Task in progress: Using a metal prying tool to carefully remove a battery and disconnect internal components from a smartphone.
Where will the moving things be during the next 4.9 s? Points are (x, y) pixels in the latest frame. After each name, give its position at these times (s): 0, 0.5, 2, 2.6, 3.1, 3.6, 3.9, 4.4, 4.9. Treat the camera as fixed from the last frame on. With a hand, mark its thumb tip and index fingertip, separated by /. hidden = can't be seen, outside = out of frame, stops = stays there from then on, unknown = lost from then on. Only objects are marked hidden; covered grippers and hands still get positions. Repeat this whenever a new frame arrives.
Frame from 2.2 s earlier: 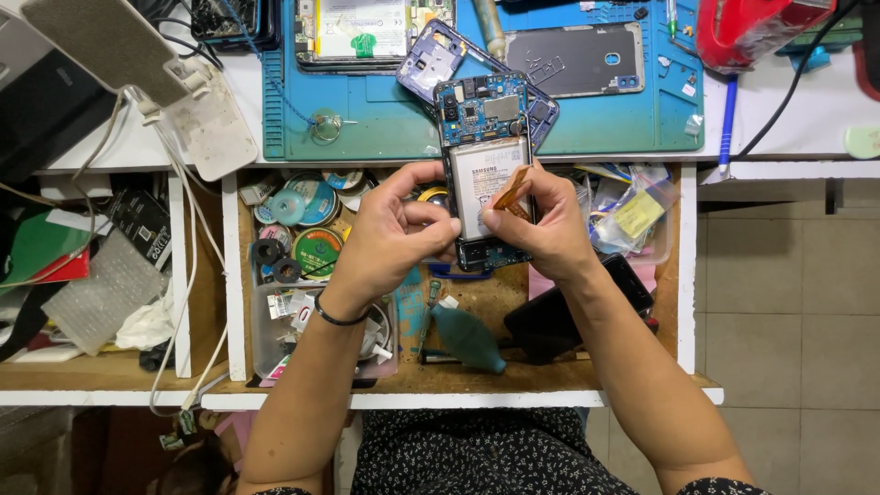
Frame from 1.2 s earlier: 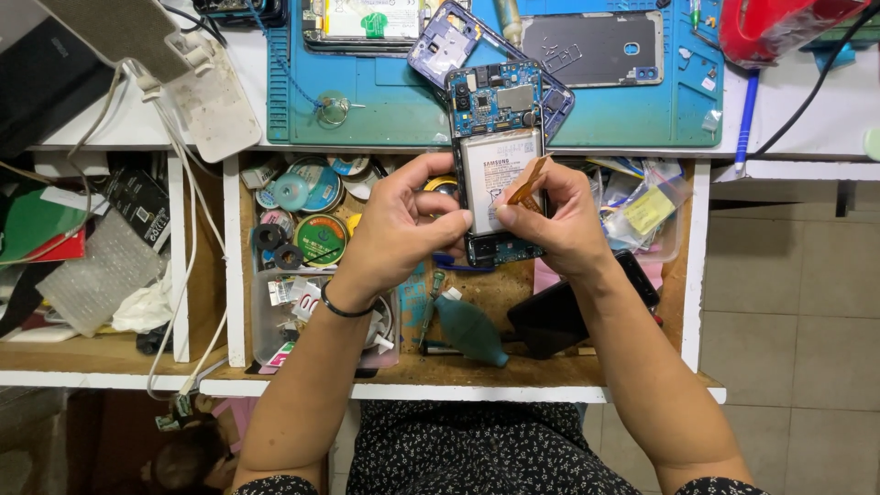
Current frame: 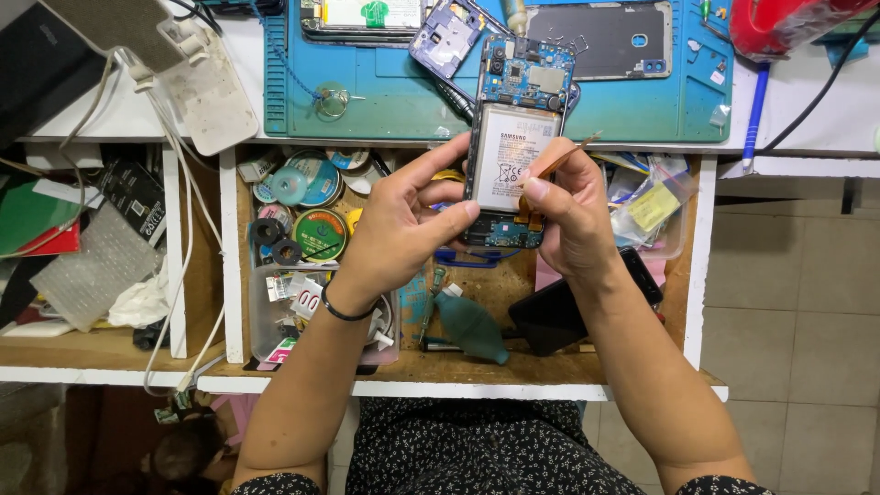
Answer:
opened smartphone with exposed battery: (517, 143) (524, 139) (592, 116) (593, 114) (587, 119) (588, 121) (589, 121) (582, 124) (588, 120)
left hand: (470, 211)/(469, 136) (462, 184)/(474, 137) (500, 222)/(503, 207) (480, 221)/(490, 222) (474, 213)/(476, 225) (497, 234)/(484, 214) (491, 207)/(483, 221) (519, 223)/(493, 227) (503, 256)/(488, 245)
right hand: (524, 180)/(530, 178) (524, 169)/(534, 169) (603, 135)/(607, 128) (604, 143)/(603, 138) (599, 148)/(598, 140) (602, 144)/(602, 136) (602, 145)/(601, 135) (597, 144)/(596, 139) (607, 139)/(602, 122)

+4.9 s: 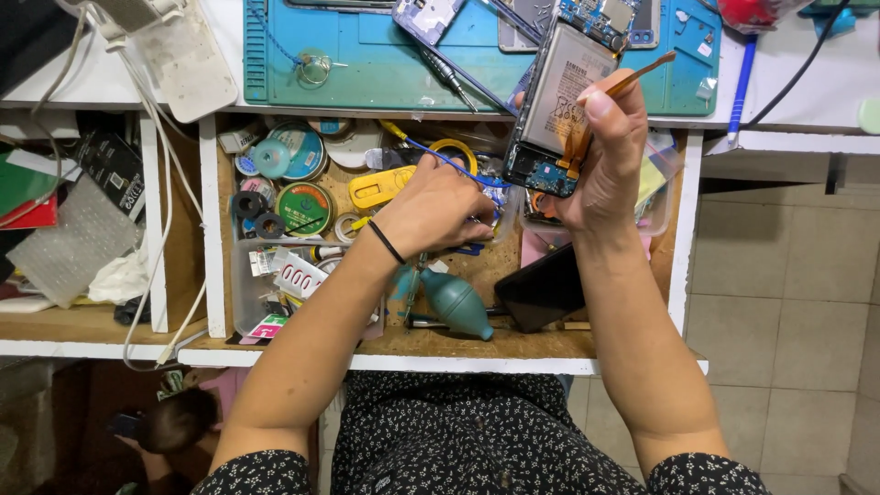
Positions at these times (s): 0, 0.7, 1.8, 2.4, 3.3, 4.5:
opened smartphone with exposed battery: (569, 83) (591, 74) (583, 76) (552, 83) (553, 85) (551, 95)
double-ended metal prying tool: hidden hidden (325, 89) (326, 124) (376, 193) (385, 186)
left hand: (489, 233)/(474, 222) (429, 128)/(435, 115) (367, 90)/(351, 90) (372, 115)/(383, 114) (434, 163)/(440, 155) (446, 157)/(451, 151)
right hand: (588, 101)/(584, 86) (594, 102)/(603, 103) (584, 102)/(587, 100) (549, 116)/(559, 116) (524, 129)/(534, 130) (517, 135)/(525, 135)

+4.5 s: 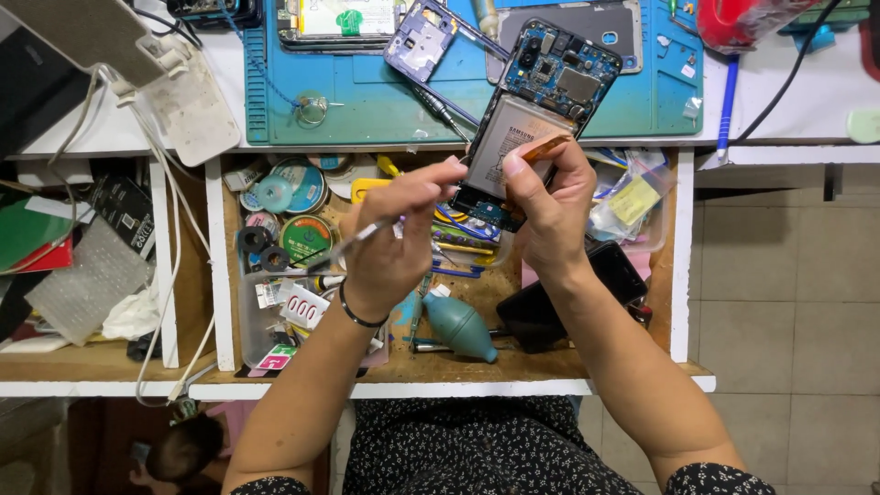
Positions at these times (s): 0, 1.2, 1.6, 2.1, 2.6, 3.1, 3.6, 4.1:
opened smartphone with exposed battery: (536, 127) (536, 126) (550, 120) (549, 118) (557, 118) (551, 118) (542, 120) (535, 126)
double-ended metal prying tool: (378, 226) (385, 270) (314, 219) (374, 165) (411, 159) (354, 214) (365, 217) (384, 228)
left hand: (435, 195)/(439, 189) (442, 229)/(446, 224) (308, 215)/(329, 175) (382, 175)/(360, 159) (385, 178)/(411, 168) (412, 195)/(402, 182) (408, 194)/(408, 184) (429, 192)/(434, 192)
right hand: (506, 166)/(514, 164) (525, 147)/(531, 145) (554, 135)/(557, 138) (554, 142)/(555, 141) (553, 135)/(559, 136) (541, 147)/(554, 147) (518, 160)/(531, 162) (499, 172)/(509, 173)

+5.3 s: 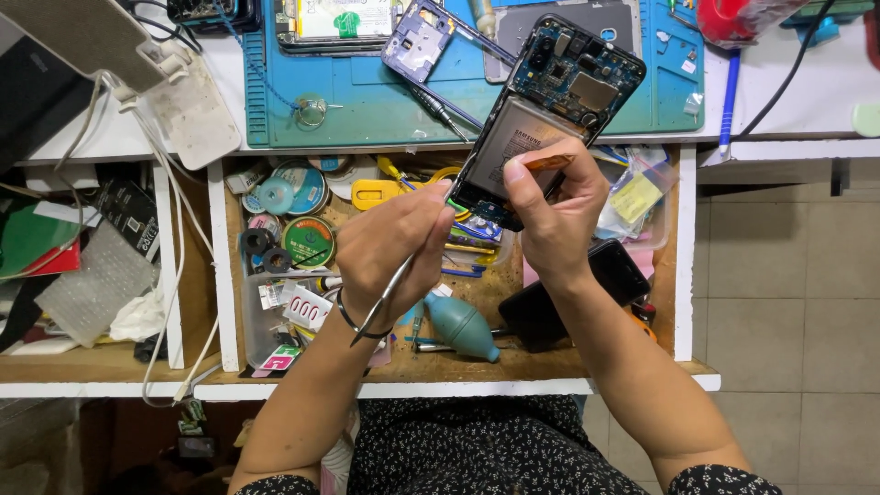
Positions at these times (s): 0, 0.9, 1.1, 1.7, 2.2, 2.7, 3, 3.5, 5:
opened smartphone with exposed battery: (543, 124) (534, 130) (532, 129) (526, 130) (518, 135) (525, 131) (527, 133) (518, 138) (523, 142)
double-ended metal prying tool: (403, 268) (391, 233) (359, 204) (360, 206) (345, 196) (372, 230) (367, 234) (341, 201) (378, 246)
left hand: (453, 210)/(457, 212) (437, 195)/(443, 198) (416, 181)/(427, 186) (414, 183)/(420, 192) (402, 175)/(409, 185) (425, 193)/(427, 200) (422, 195)/(425, 203) (399, 183)/(406, 193) (433, 200)/(440, 205)
right hand: (509, 163)/(519, 166) (498, 163)/(509, 165) (506, 163)/(517, 163) (502, 164)/(513, 163) (509, 157)/(522, 158) (499, 170)/(512, 170) (500, 176)/(514, 175) (511, 166)/(523, 166) (494, 174)/(502, 175)

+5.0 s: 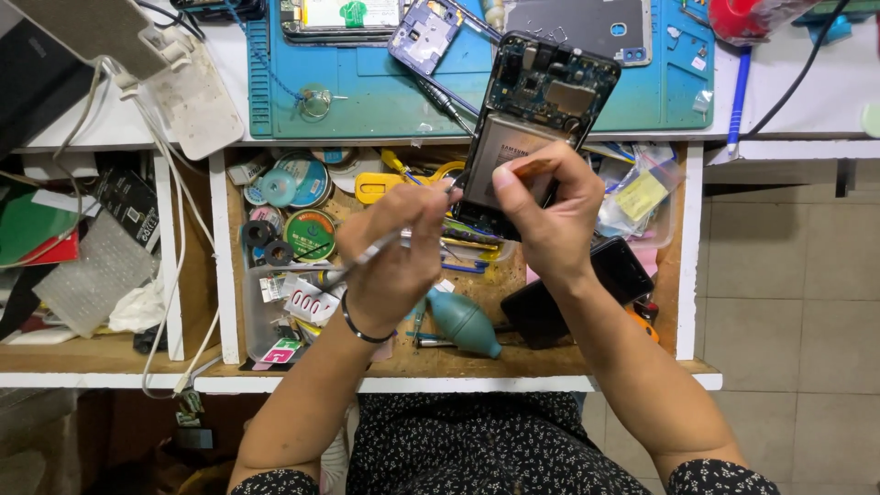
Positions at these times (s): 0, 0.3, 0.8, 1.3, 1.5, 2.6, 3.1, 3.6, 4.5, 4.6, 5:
opened smartphone with exposed battery: (532, 138) (523, 139) (525, 134) (525, 134) (525, 135) (524, 135) (521, 136) (525, 135) (491, 104) (506, 117) (515, 133)
double-ended metal prying tool: (385, 241) (403, 249) (361, 196) (359, 176) (359, 176) (361, 177) (362, 188) (373, 205) (338, 183) (344, 180) (348, 181)
left hand: (441, 194)/(449, 200) (454, 199)/(455, 206) (421, 178)/(424, 187) (408, 164)/(411, 173) (406, 163)/(409, 173) (412, 167)/(419, 174) (422, 171)/(424, 178) (487, 209)/(478, 140) (444, 181)/(438, 131) (446, 188)/(445, 138) (454, 197)/(457, 147)
right hand: (501, 169)/(510, 170) (493, 172)/(503, 176) (505, 159)/(518, 160) (519, 155)/(530, 152) (522, 154)/(533, 151) (519, 165)/(529, 163) (525, 162)/(532, 159) (538, 158)/(541, 156) (545, 162)/(516, 179) (535, 168)/(532, 187) (580, 136)/(567, 99)

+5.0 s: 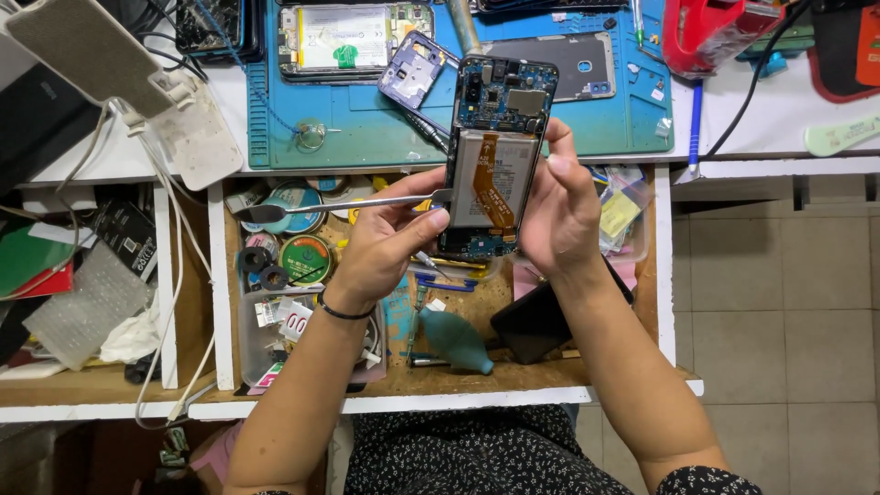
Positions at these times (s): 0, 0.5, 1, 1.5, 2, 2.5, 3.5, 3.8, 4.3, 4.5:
opened smartphone with exposed battery: (496, 158) (507, 180) (519, 175) (505, 179) stops
double-ended metal prying tool: (344, 205) (364, 200) (388, 201) (428, 213) hidden hidden hidden hidden hidden hidden
left hand: (443, 217)/(445, 172) (427, 190)/(440, 171) (290, 172)/(311, 140) (419, 218)/(411, 226) (444, 217)/(413, 234) (445, 211)/(421, 234) stops
right hand: (553, 160)/(541, 128) (573, 140)/(459, 160) (578, 130)/(469, 160) (554, 129)/(455, 166) (557, 130)/(458, 172) (562, 127)/(462, 172) stops

